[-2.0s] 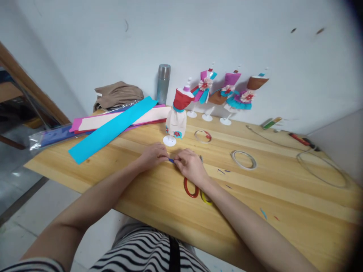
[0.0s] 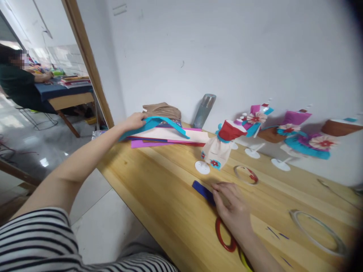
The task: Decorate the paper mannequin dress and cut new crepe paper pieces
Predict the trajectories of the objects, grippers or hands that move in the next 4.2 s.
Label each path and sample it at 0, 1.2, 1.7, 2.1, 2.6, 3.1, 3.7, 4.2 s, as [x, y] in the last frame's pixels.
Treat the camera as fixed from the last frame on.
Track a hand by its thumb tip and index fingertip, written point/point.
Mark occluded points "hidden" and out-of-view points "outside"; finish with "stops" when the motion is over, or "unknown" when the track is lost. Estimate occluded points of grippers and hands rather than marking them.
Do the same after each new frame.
scissors with red and yellow handles: [228, 233] [228, 233] [228, 233] [240, 233] [259, 233] outside [270, 237] [255, 231]
small dark blue crepe paper piece: [204, 192] [209, 186] [252, 194] stops
long turquoise crepe paper strip: [152, 123] [137, 154] [147, 163] [156, 172] [155, 169] [156, 169] [157, 172] [151, 171]
left hand: [145, 124]/[147, 126] [134, 156]/[132, 152] unknown
right hand: [214, 190]/[210, 188] [220, 194]/[221, 197] [269, 195]/[265, 193] [231, 224]/[234, 214] [250, 231]/[243, 216] outside/[266, 258] [245, 227]/[247, 215] [237, 222]/[237, 210]

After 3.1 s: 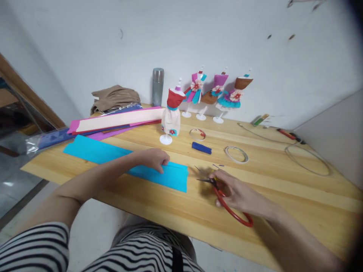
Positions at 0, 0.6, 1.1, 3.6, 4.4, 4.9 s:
scissors with red and yellow handles: [221, 194] [208, 170] [201, 172] [193, 168] stops
long turquoise crepe paper strip: [122, 157] [122, 160] [117, 156] [121, 139] stops
long cream crepe paper strip: [120, 120] [120, 120] [120, 120] [117, 119] [113, 117] [107, 139]
left hand: [161, 171]/[163, 168] [163, 163]/[163, 162] [152, 163]/[154, 157] [139, 124]/[138, 115] [130, 115]/[132, 113] [124, 139]/[129, 141]
right hand: [215, 198]/[212, 185] [199, 172]/[200, 164] [194, 172]/[193, 163] [192, 172]/[190, 162] stops

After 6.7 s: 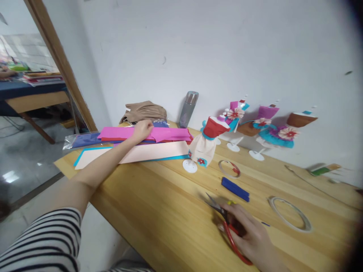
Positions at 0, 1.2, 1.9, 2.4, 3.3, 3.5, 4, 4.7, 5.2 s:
scissors with red and yellow handles: [227, 222] [225, 221] [212, 227] [217, 229] [210, 181] [203, 179] [202, 181] [182, 170] [179, 168]
large pink crepe paper sheet: [145, 134] [148, 135] [149, 135] [149, 135] [149, 135] [148, 134] [149, 141] [145, 144] [143, 144]
mini mannequin in red and cream dress: [206, 142] [206, 142] [214, 143] [234, 152] stops
left hand: [151, 127]/[153, 129] [151, 148]/[154, 149] [195, 165]/[196, 165] [205, 170]/[205, 171] [166, 155]/[165, 157] [163, 153]/[164, 156] [153, 158]/[151, 162] [146, 172]/[146, 175] [143, 172]/[144, 176]
right hand: [221, 221]/[220, 207] [215, 218]/[213, 206] [204, 225]/[200, 212] [208, 227]/[205, 213] [202, 181]/[198, 176] [195, 177]/[193, 174] [193, 181]/[190, 181] [172, 171]/[175, 175] [170, 169]/[172, 175]

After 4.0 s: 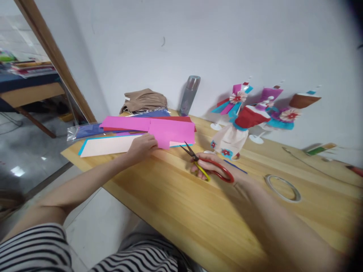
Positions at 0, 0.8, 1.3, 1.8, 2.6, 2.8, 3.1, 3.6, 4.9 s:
scissors with red and yellow handles: [204, 162] [185, 154] [182, 152] [180, 151] [178, 149] [178, 149] [178, 150] [178, 151] [173, 150]
left hand: [156, 145]/[154, 149] [151, 157]/[150, 161] [147, 158]/[149, 162] stops
right hand: [196, 162]/[192, 164] [176, 154]/[178, 159] [173, 153]/[175, 159] unknown

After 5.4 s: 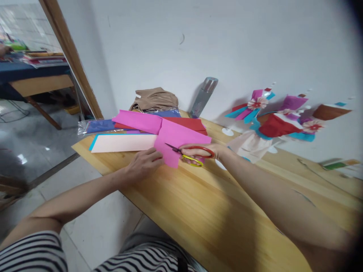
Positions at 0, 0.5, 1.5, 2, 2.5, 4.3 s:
scissors with red and yellow handles: [190, 153] [190, 153] [184, 151] [181, 150] [179, 149] [224, 199]
small pink crepe paper piece: hidden hidden hidden hidden [166, 160] [238, 185]
left hand: [161, 160]/[161, 163] [161, 161]/[160, 164] [160, 163]/[162, 166] [157, 164]/[159, 167] [157, 163]/[160, 167] [226, 178]/[225, 171]
right hand: [180, 154]/[188, 160] [180, 154]/[185, 160] [174, 152]/[182, 156] [171, 153]/[181, 155] [166, 151]/[175, 154] [237, 187]/[230, 181]

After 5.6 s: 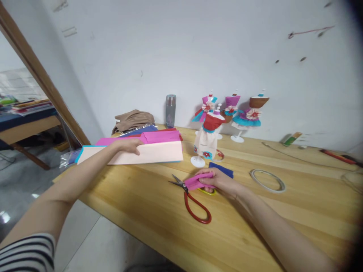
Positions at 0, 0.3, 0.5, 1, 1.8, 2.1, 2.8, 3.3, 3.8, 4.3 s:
long turquoise crepe paper strip: [133, 163] [112, 156] [92, 150] stops
long cream crepe paper strip: [134, 155] [132, 150] [129, 144] stops
large pink crepe paper sheet: [146, 138] [149, 133] [152, 130] stops
small pink crepe paper piece: [198, 181] [198, 182] [196, 179] [209, 148] [213, 145] [212, 143] [213, 147] [207, 153] [207, 152] [210, 138]
right hand: [196, 181]/[194, 181] [197, 181]/[194, 181] [195, 179]/[192, 176] [208, 147]/[210, 151] [218, 141]/[217, 145] unknown

